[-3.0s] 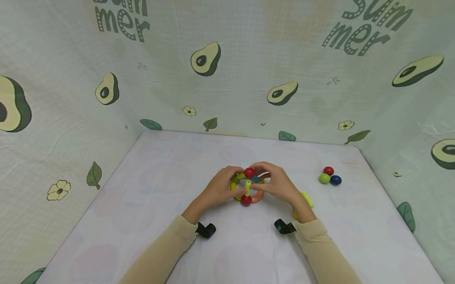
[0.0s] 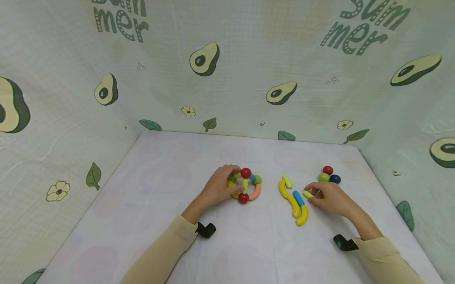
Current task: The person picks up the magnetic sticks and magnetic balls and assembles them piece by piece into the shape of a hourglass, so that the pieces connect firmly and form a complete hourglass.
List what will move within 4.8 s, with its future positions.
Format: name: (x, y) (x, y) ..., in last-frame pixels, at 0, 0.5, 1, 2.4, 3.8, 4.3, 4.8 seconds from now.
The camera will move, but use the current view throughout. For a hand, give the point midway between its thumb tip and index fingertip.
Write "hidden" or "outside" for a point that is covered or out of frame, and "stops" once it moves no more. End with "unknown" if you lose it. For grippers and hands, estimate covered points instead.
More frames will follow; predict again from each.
light green magnetic stick: (309, 195) (295, 177) (265, 165) (247, 164) stops
left hand: (244, 181) (244, 181) (244, 181) (244, 180) (249, 163) stops
right hand: (310, 198) (297, 180) (266, 166) (249, 163) (253, 165) (257, 164) (295, 168)

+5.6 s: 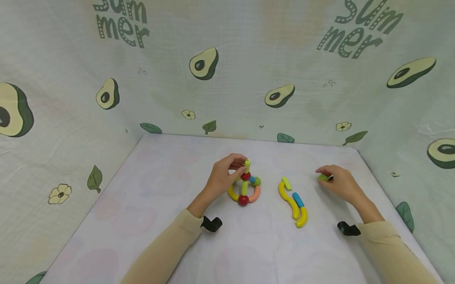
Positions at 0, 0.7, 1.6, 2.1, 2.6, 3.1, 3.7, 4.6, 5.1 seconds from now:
light green magnetic stick: (247, 166) (247, 166) (247, 166) (247, 167) (247, 167) (247, 167) (246, 167) (239, 168) (237, 168)
green magnetic ball: (323, 178) (313, 181) (257, 156) (248, 158) (248, 157) (248, 157) (245, 157) (232, 159) (229, 160)
left hand: (249, 166) (248, 166) (248, 166) (248, 166) (246, 161) (248, 160) (247, 160) (233, 162) (230, 163)
right hand: (323, 178) (315, 182) (260, 158) (251, 159) (252, 159) (252, 159) (256, 162) (284, 174) (288, 181)

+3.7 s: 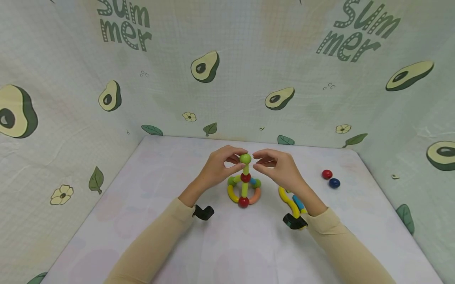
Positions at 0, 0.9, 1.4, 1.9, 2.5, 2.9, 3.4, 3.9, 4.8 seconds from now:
light green magnetic stick: (246, 169) (240, 170) stops
light green magnetic stick: (287, 186) (287, 186) (287, 186) (290, 183) (282, 172) (265, 166) (248, 164) stops
green magnetic ball: (245, 159) (232, 160) (229, 161) stops
left hand: (247, 161) (233, 163) (231, 164) stops
right hand: (256, 163) (284, 176) (288, 183) (291, 184) (283, 174) (266, 167) (250, 166) stops

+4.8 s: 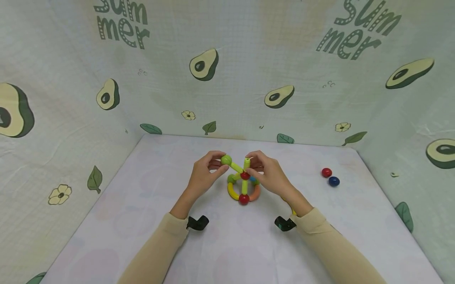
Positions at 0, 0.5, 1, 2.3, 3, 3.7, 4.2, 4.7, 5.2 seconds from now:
dark blue magnetic ball: (334, 181) (334, 181) (334, 181) (307, 171) (254, 154) (247, 155) stops
right hand: (248, 166) (289, 165) (329, 177) (310, 174) (255, 156) (248, 158) (250, 157) (273, 170) (296, 191)

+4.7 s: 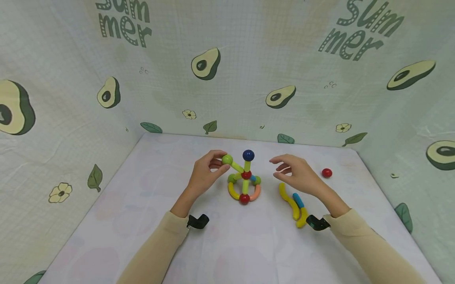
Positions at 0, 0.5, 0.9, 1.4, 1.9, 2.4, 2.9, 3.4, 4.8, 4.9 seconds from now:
yellow curved magnetic stick: (283, 191) (283, 191) (283, 191) (283, 192) (289, 189) (289, 190) (291, 186) (293, 182) (246, 137) (245, 137)
yellow curved magnetic stick: (295, 208) (295, 208) (295, 208) (295, 208) (286, 208) (274, 198) stops
right hand: (274, 170) (297, 191) (297, 195) (286, 197) (288, 197) (284, 197) (285, 193) (292, 185) (244, 136) (244, 137)

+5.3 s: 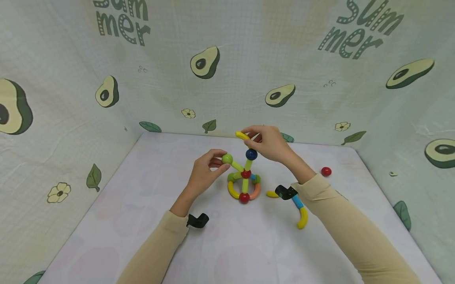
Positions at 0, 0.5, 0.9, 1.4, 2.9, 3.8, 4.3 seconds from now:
green magnetic ball: (227, 159) (228, 159) (228, 159) (228, 159) (234, 163) (235, 167) (235, 167)
yellow curved magnetic stick: (246, 138) (245, 141) (243, 145) (240, 149) (239, 150) (235, 153) (235, 153)
right hand: (244, 138) (244, 141) (242, 146) (241, 151) (251, 150) (248, 151) (269, 166)

